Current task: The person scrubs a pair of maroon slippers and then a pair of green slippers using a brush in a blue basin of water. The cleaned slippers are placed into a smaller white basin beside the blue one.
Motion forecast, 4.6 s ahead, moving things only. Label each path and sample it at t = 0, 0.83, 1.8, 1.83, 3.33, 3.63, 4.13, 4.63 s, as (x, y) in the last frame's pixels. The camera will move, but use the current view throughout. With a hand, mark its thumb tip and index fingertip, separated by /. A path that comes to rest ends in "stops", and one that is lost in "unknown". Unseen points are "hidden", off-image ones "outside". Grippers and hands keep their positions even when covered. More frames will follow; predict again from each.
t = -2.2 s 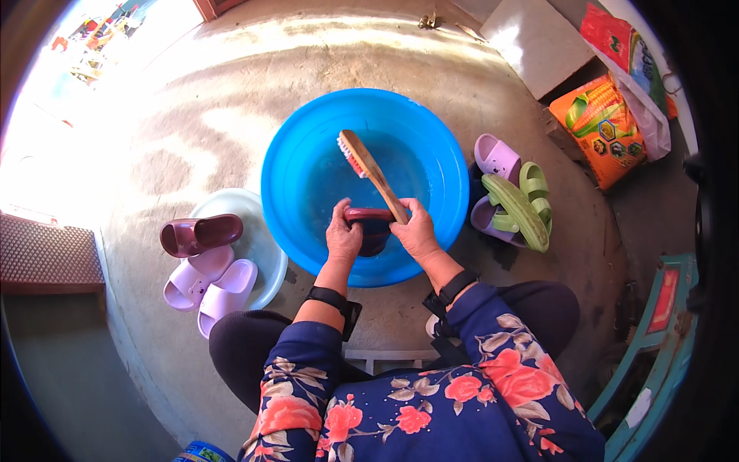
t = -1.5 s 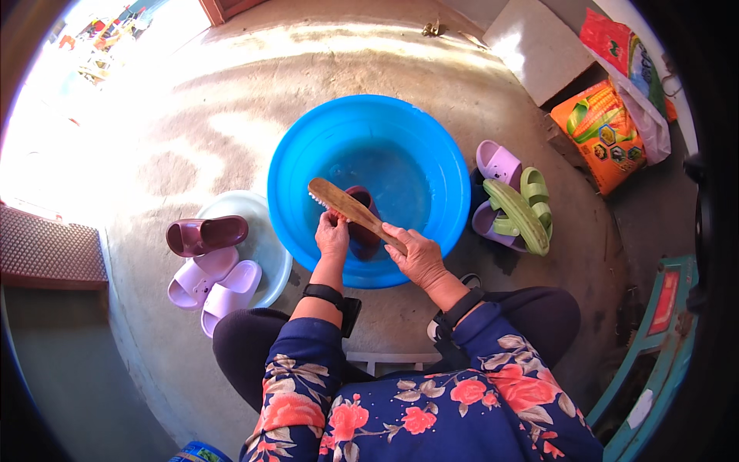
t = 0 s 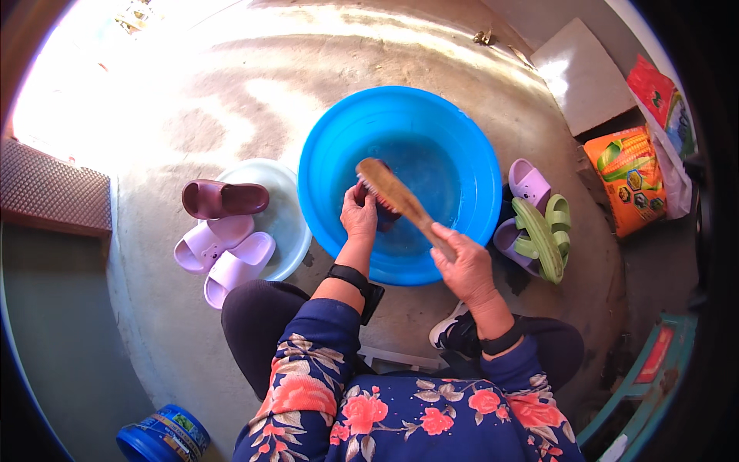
wooden scrub brush: (406, 204) (392, 213) (413, 205) (407, 205) (406, 202) (434, 203) (423, 207) (393, 229)
maroon slipper: (381, 206) (388, 207) (376, 212) (376, 213) (386, 215) (380, 203) (377, 200) (381, 190)
left hand: (369, 191)/(362, 187) (369, 199)/(362, 195) (355, 214)/(344, 206) (356, 214)/(346, 207) (367, 222)/(364, 219) (358, 213)/(360, 213) (352, 211)/(359, 210) (357, 209)/(361, 206)
right hand: (438, 251)/(439, 227) (430, 256)/(427, 234) (432, 241)/(435, 224) (428, 242)/(431, 225) (418, 246)/(424, 227) (437, 236)/(443, 224) (437, 250)/(442, 230) (411, 266)/(412, 252)

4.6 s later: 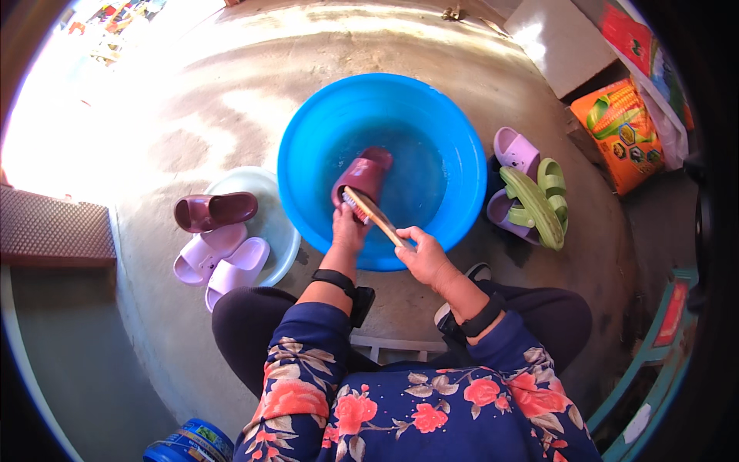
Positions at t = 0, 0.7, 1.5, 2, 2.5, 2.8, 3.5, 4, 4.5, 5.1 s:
wooden scrub brush: (375, 216) (449, 161) (408, 179) (404, 187) (398, 206) (451, 168) (532, 190) (546, 174) (613, 189) (422, 184)
maroon slipper: (363, 179) (330, 179) (226, 230) (230, 236) stops
green strapped slipper: (532, 208) (532, 208) (532, 208) (532, 208) (532, 208) (532, 208) (520, 200) (530, 199) (523, 185) (378, 191)
left hand: (342, 201)/(346, 198) (295, 180)/(289, 172) (200, 242)/(200, 237) (198, 252)/(189, 239) (193, 196)/(181, 184) (247, 128)/(256, 104) (417, 258)/(418, 250) (408, 247)/(407, 238) (448, 255)/(440, 243) (377, 215)/(379, 211)
right hand: (398, 251)/(398, 236) (485, 216)/(482, 191) (446, 222)/(445, 199) (441, 228)/(441, 203) (409, 231)/(414, 209) (465, 216)/(477, 200) (537, 237)/(549, 230) (547, 219)/(561, 219) (563, 212)/(569, 216) (425, 228)/(434, 222)

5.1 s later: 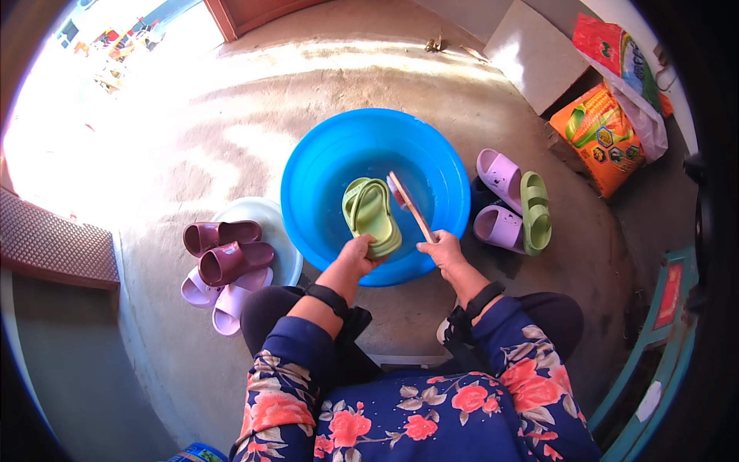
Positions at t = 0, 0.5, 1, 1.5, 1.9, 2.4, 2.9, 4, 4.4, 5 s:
wooden scrub brush: (411, 207) (407, 215) (397, 231) (399, 232) (391, 239) (393, 236) (394, 233) (394, 240) (400, 245) (395, 233)
green strapped slipper: (372, 216) (368, 230) (376, 223) (387, 234) stops
left hand: (372, 238)/(374, 234) (361, 245)/(355, 248) (374, 238)/(370, 242) (386, 247)/(379, 252) (384, 248)/(370, 245) (394, 256)/(382, 247) stops
right hand: (416, 246)/(424, 241) (420, 233)/(421, 223) (422, 260)/(423, 243) (398, 246)/(406, 234) (397, 256)/(403, 246) (395, 252)/(400, 241) (396, 251)/(402, 242) (402, 258)/(405, 250) (405, 263)/(410, 253) (396, 251)/(400, 239)

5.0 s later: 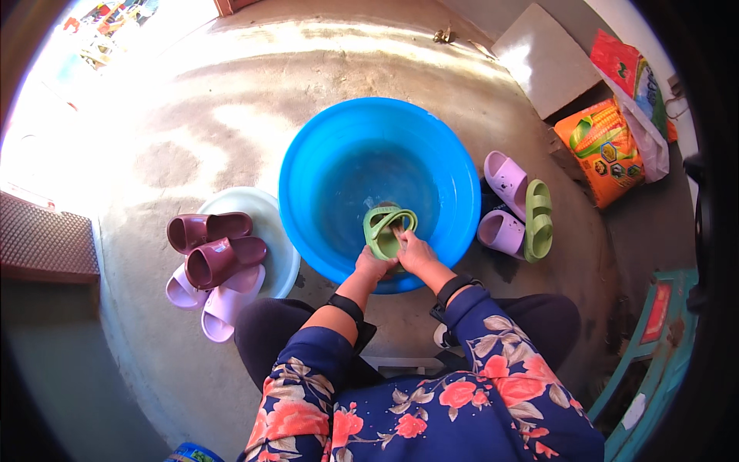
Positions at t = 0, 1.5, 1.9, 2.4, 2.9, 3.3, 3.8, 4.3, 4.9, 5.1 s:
wooden scrub brush: (398, 233) (398, 252) (401, 247) (402, 239) (408, 237) (410, 247) (400, 244) (402, 255) (402, 249) (396, 257)
green strapped slipper: (387, 231) (386, 233) (388, 233) (388, 233) (393, 232) (401, 236) (386, 227) stops
left hand: (397, 259)/(382, 246) (392, 255)/(385, 246) (392, 256)/(383, 247) (393, 259)/(380, 247) (391, 254)/(372, 243) (395, 253)/(385, 251) (387, 253)/(378, 254) (390, 256)/(371, 252) (379, 256)/(372, 249) (376, 255)/(372, 249)
right hand: (399, 253)/(403, 240) (406, 278)/(409, 261) (407, 271)/(411, 259) (404, 259)/(409, 247) (405, 256)/(412, 241) (402, 276)/(414, 257) (398, 272)/(406, 251) (402, 285)/(408, 266) (400, 287)/(407, 265) (396, 292)/(403, 268)

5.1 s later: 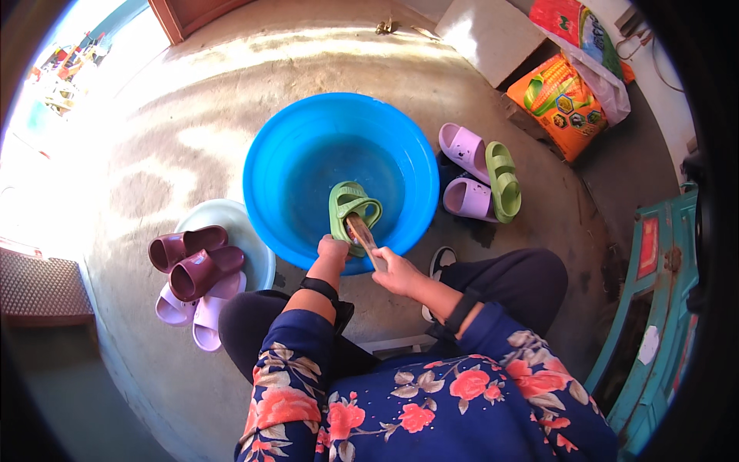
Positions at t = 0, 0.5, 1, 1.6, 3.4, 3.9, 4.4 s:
wooden scrub brush: (365, 238) (362, 229) (374, 231) (373, 243) (367, 232) (396, 192) (387, 203)
green strapped slipper: (352, 214) (349, 214) (356, 215) (352, 211) (341, 211) (329, 212) (328, 208)
left hand: (349, 243)/(344, 238) (350, 242)/(347, 240) (352, 240)/(349, 238) (354, 236)/(348, 238) (345, 236)/(341, 238) (338, 236)/(331, 238) (333, 230)/(333, 234)
right hand: (371, 271)/(374, 248) (368, 264)/(370, 242) (381, 260)/(384, 239) (390, 282)/(389, 257) (384, 271)/(379, 248) (409, 218)/(409, 200) (406, 229)/(404, 211)

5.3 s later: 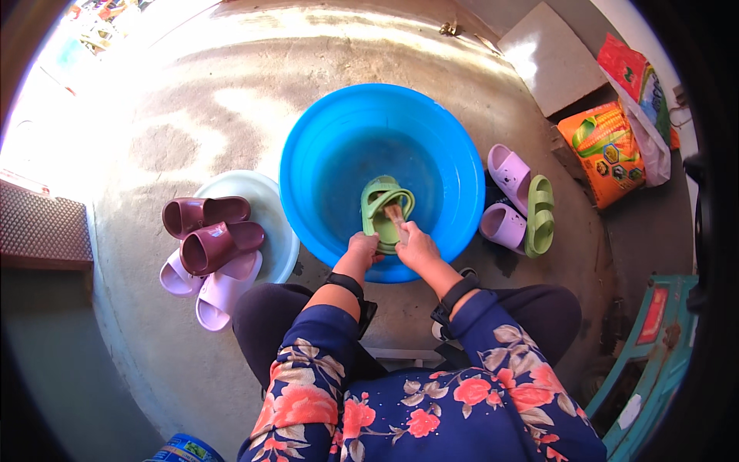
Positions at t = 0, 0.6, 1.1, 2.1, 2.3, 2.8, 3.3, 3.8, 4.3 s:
wooden scrub brush: (397, 219) (400, 224) (404, 221) (396, 249) (394, 247) (405, 251) (418, 252) (397, 194) (427, 210)
right hand: (400, 244)/(405, 227) (399, 245)/(405, 227) (402, 245)/(409, 228) (399, 288)/(404, 265) (399, 287)/(406, 264) (412, 290)/(416, 268) (432, 284)/(432, 265) (406, 235)/(407, 209) (431, 228)/(438, 220)

